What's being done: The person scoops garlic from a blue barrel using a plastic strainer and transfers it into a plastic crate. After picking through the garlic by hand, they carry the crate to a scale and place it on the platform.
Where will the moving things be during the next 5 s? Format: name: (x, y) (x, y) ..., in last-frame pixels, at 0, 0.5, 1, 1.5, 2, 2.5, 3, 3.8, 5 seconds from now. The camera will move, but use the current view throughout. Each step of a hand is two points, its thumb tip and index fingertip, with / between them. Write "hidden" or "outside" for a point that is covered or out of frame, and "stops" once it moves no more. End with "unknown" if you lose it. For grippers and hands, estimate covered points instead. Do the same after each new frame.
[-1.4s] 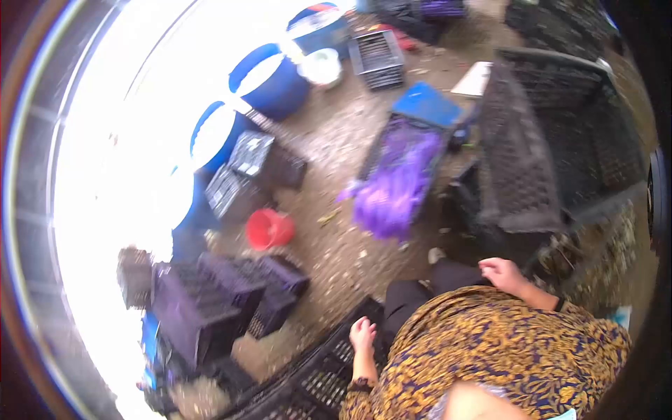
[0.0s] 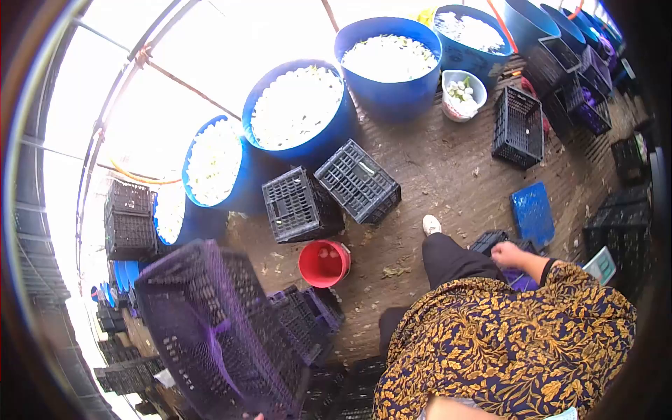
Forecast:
black crate lined with purple mesh: (220, 331) (309, 190) (326, 186) (320, 179) (315, 174) (311, 171) stops
mint green plastic strainer: hidden hidden (396, 77) (396, 77) (396, 77) (396, 77) (396, 78) (397, 80) (382, 40)
left hand: (259, 413)/(263, 406) (332, 260)/(315, 256) (354, 227)/(343, 252) (341, 158)/(350, 166) (337, 156)/(343, 171) (338, 143)/(340, 157) (352, 133)/(335, 149) (352, 133)/(351, 144) (349, 131)/(350, 144)
right hand: (494, 256)/(493, 255) (452, 123)/(449, 120) (451, 76)/(449, 78) (416, 76)/(416, 80) (401, 67)/(403, 70) (393, 66)/(393, 69) (395, 73)/(396, 76) (409, 78)/(417, 82) (394, 28)/(383, 20)

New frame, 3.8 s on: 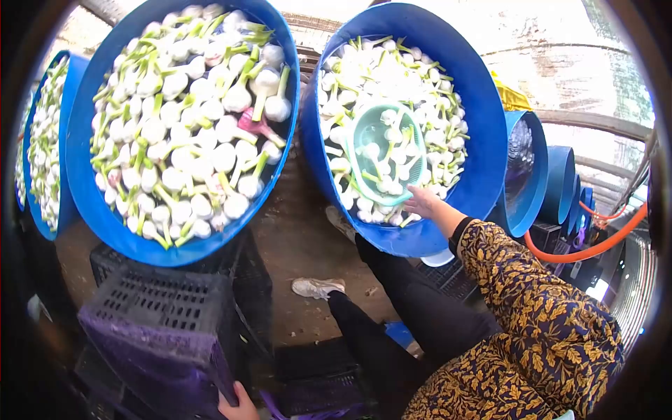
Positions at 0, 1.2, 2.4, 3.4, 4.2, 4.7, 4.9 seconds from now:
black crate lined with purple mesh: (160, 338) (157, 329) (152, 334) (147, 331) (183, 352) (180, 396) (189, 394)
mint green plastic strainer: (386, 152) (441, 96) (381, 178) (357, 121) (438, 155) (212, 271) (130, 262)
scooped garlic bulbs with green stems: hidden hidden (358, 184) (355, 98) (437, 156) (186, 394) (134, 355)
left hand: (239, 383)/(232, 383) (236, 382)/(230, 385) (235, 379)/(230, 387) (232, 384)/(227, 386) (232, 382)/(224, 375) outside outside
right hand: (405, 186)/(408, 189) (485, 120)/(491, 90) (420, 178)/(415, 154) (378, 150)/(372, 144) (469, 218)/(457, 199) outside (183, 417)/(152, 372)

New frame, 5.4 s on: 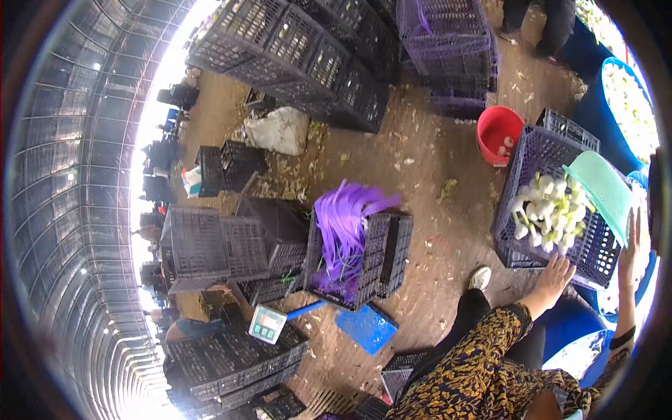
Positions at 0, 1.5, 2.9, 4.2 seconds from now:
black crate lined with purple mesh: (562, 208) (568, 208) (576, 203) (563, 210)
mint green plastic strainer: (604, 194) hidden (573, 349) (628, 222)
scooped garlic bulbs with green stems: (550, 212) (514, 192) (556, 322) (556, 210)
left hand: (562, 288)/(574, 263) (572, 278)/(573, 266) (579, 283)/(575, 270) (534, 274)/(542, 244)

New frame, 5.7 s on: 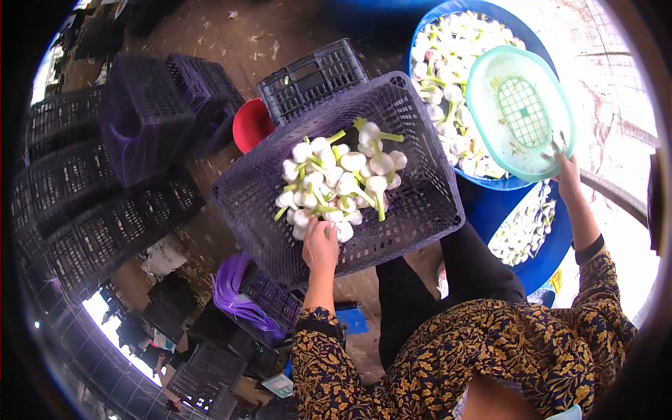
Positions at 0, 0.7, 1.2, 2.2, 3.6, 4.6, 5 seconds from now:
black crate lined with purple mesh: (338, 181) (338, 181) (338, 181) (338, 181) (367, 201) (329, 210) (339, 197)
mint green plastic strainer: (520, 113) (513, 128) (499, 91) (477, 116) (508, 99) (370, 189) (426, 100)
scooped garlic bulbs with green stems: (336, 181) (336, 181) (336, 181) (336, 181) (480, 88) (336, 191) (334, 200)
left hand: (334, 228)/(327, 222) (310, 243)/(308, 247) (321, 357)/(317, 357) (410, 264)/(401, 245) (406, 281)/(400, 260) (383, 248)/(373, 234) (393, 247)/(378, 234)
right hand: (558, 154)/(560, 139) (551, 166)/(552, 154) (537, 107)/(539, 90) (513, 148)/(516, 139) (526, 138)/(522, 130) (469, 214)/(454, 201) (512, 180)/(527, 146)

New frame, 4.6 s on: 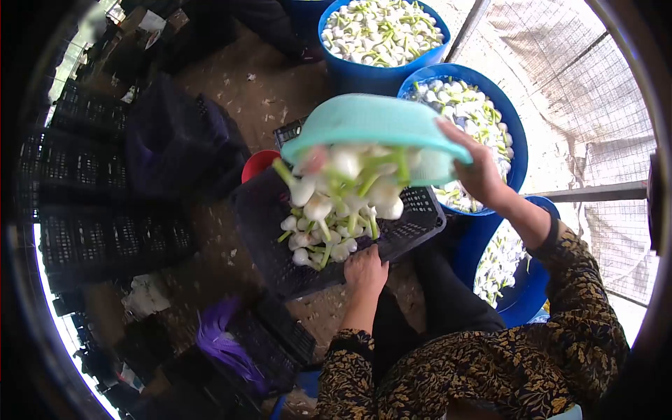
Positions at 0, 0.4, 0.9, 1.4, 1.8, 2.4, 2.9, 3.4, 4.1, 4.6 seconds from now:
black crate lined with purple mesh: (331, 226) (341, 208) (365, 194) (371, 196) (370, 193) (340, 194) (332, 212) (329, 235) (368, 197) (361, 193)
mint green plastic strainer: (376, 136) (407, 86) (493, 146) (433, 151) (432, 133) (496, 147) (480, 106) (318, 123) (515, 134) (449, 159)
scooped garlic bulbs with green stems: (341, 189) (337, 211) (351, 192) (427, 155) (423, 127) (491, 135) (469, 102) (304, 216) (350, 199) (444, 163)
left hand: (385, 262)/(374, 249) (396, 256)/(379, 245) (405, 252)/(397, 237) (408, 260)/(396, 241) (409, 254)/(397, 240) (410, 268)/(398, 253) (413, 268)/(396, 263) (409, 268)/(394, 270) (412, 269)/(403, 255) (410, 269)/(399, 255)
right hand: (455, 153)/(438, 123) (481, 133)/(477, 95) (520, 170)/(516, 148) (457, 169)/(452, 166) (453, 158)/(449, 156) (520, 183)/(514, 175) (558, 148)/(539, 126) (436, 124)/(378, 83) (544, 157)/(537, 133) (476, 169)/(471, 163)

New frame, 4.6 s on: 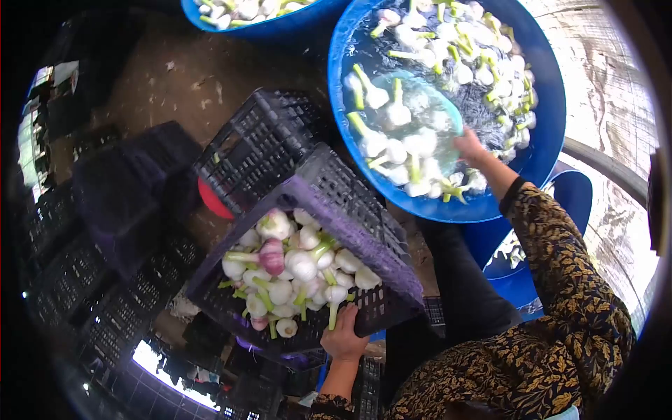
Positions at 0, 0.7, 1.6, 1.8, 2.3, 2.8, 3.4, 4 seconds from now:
black crate lined with purple mesh: (304, 262) (313, 258) (305, 267) (294, 283) (319, 253) (308, 227) (307, 210) (311, 221)
mint green plastic strainer: (412, 126) (418, 89) (468, 222) (334, 304) (320, 362) (549, 206) (490, 193) (499, 197)
scooped garlic bulbs with green stems: (404, 142) (404, 81) (456, 216) (327, 305) (309, 285) (333, 257) (481, 174) (497, 186)
left hand: (364, 321)/(354, 310) (368, 316)/(360, 305) (375, 287)/(361, 282) (374, 281)/(362, 278) (379, 274)/(366, 275) (370, 269)/(349, 270) (374, 271)/(351, 278) (377, 271)/(352, 281)
right hand: (448, 140)/(442, 128) (455, 130)/(448, 119) (542, 267)/(543, 226) (441, 310)/(422, 292) (360, 332)/(315, 366) (558, 234)/(566, 217) (500, 211)/(500, 204) (504, 226)/(502, 218)

